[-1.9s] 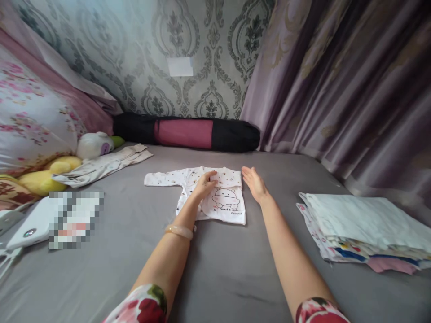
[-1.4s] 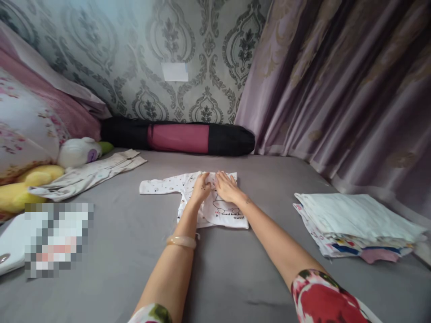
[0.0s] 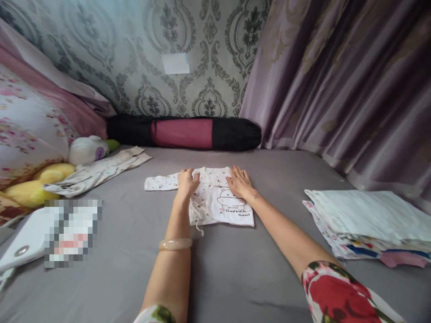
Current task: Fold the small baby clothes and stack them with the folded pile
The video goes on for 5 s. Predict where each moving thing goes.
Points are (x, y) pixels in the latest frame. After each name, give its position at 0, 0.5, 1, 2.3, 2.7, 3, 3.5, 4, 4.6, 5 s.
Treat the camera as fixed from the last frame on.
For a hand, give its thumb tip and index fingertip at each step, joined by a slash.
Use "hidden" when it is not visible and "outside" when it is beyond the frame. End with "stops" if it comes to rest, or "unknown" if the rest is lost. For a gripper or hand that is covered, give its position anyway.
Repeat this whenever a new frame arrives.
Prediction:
left hand: (197, 173)/(195, 171) (166, 177)/(156, 178) (158, 181)/(144, 184) (151, 170)/(152, 171) (161, 164)/(165, 157) (177, 156)/(180, 157) (198, 158)/(204, 164) (196, 183)/(199, 173) (198, 181)/(200, 173) (210, 180)/(213, 170)
right hand: (227, 177)/(231, 168) (225, 176)/(228, 169) (215, 182)/(215, 174) (186, 180)/(188, 176) (178, 182)/(186, 171) (213, 159)/(207, 163) unknown

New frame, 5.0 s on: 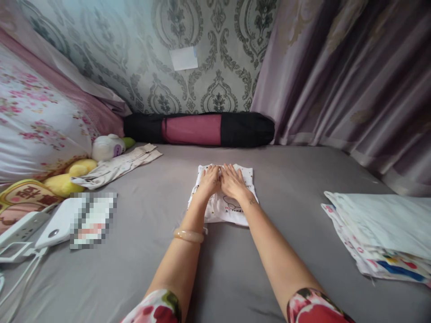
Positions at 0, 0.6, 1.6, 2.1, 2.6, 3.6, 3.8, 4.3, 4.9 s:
right hand: (222, 177)/(221, 167) (219, 180)/(217, 172) (225, 177)/(228, 170) (234, 174)/(240, 169) (231, 174)/(234, 165) (225, 178)/(227, 170) (225, 179)/(227, 171) (227, 199)/(226, 188) (252, 230)/(237, 225)

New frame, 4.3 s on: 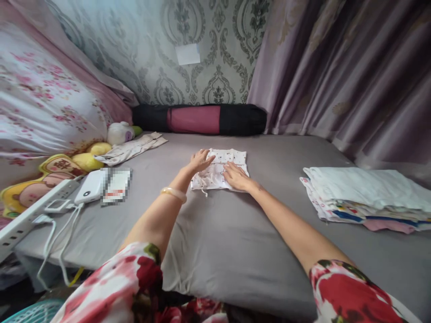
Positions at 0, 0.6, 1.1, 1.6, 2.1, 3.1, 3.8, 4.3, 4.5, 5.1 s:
white patterned baby shirt: (220, 170) (221, 170) (221, 169) (221, 167) (221, 158) stops
left hand: (214, 157)/(210, 153) (196, 190)/(202, 187) (195, 186)/(204, 185) (194, 181)/(199, 180) (199, 157)/(201, 155) (201, 150)/(201, 151) (217, 154)/(219, 154) (216, 156)/(216, 152) (214, 155)/(213, 151) (209, 156)/(205, 151)
right hand: (224, 173)/(223, 166) (243, 193)/(231, 191) (246, 188)/(235, 189) (249, 184)/(239, 181) (245, 157)/(239, 153) (245, 151)/(245, 151) (220, 153)/(217, 150) (219, 157)/(218, 152) (225, 157)/(225, 151) (235, 157)/(239, 151)

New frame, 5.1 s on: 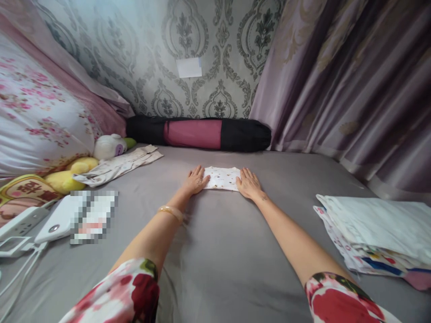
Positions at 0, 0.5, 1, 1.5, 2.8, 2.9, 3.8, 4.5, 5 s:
left hand: (208, 176)/(204, 169) (214, 176)/(213, 170) (215, 177)/(215, 172) (220, 179)/(220, 173) (216, 176)/(218, 173) (214, 177)/(217, 172) (198, 180)/(199, 170) (196, 180)/(194, 176) (186, 175)/(188, 171)
right hand: (238, 178)/(242, 170) (232, 177)/(231, 170) (230, 177)/(230, 171) unknown

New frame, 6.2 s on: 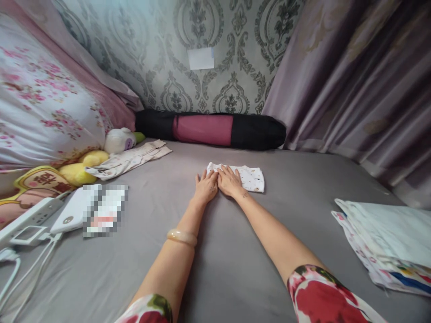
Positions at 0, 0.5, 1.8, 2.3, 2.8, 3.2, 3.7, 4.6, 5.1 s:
white patterned baby shirt: (236, 178) (236, 178) (236, 178) (236, 178) (234, 177) (233, 177) (233, 177) (242, 175) (243, 208)
left hand: (216, 180)/(220, 173) (223, 181)/(226, 175) (227, 183)/(227, 175) (228, 180)/(222, 173) (215, 170)/(217, 168) (216, 172)/(215, 169) (216, 171)/(217, 168) (216, 162)/(215, 161) (207, 206)/(213, 204)
right hand: (220, 175)/(218, 168) (229, 176)/(227, 170) (243, 177)/(246, 170) (248, 176)/(252, 169) (253, 173)/(251, 172) (253, 175)/(251, 172) (252, 176)/(251, 172) (274, 170)/(267, 166) (281, 214)/(267, 212)

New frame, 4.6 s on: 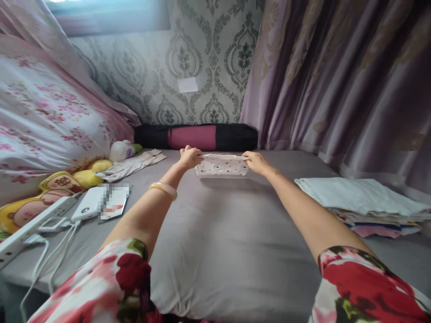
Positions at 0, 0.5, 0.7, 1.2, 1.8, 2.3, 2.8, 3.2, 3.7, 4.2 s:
white patterned baby shirt: (222, 165) (223, 188) (222, 190) stops
left hand: (203, 159)/(202, 158) (197, 191)/(202, 190) (194, 198)/(202, 198) (217, 188)/(220, 182) (218, 188)/(220, 182) (217, 188)/(214, 182) (209, 188)/(207, 182) (203, 190)/(204, 183) (209, 189)/(210, 182) (217, 188)/(217, 181)
right hand: (246, 161)/(241, 159) (253, 191)/(243, 191) (253, 197)/(244, 199) (226, 188)/(222, 181) (221, 189)/(220, 181) (226, 189)/(229, 181) (233, 189)/(236, 181) (242, 189)/(243, 181) (233, 189)/(234, 181) (227, 188)/(228, 181)

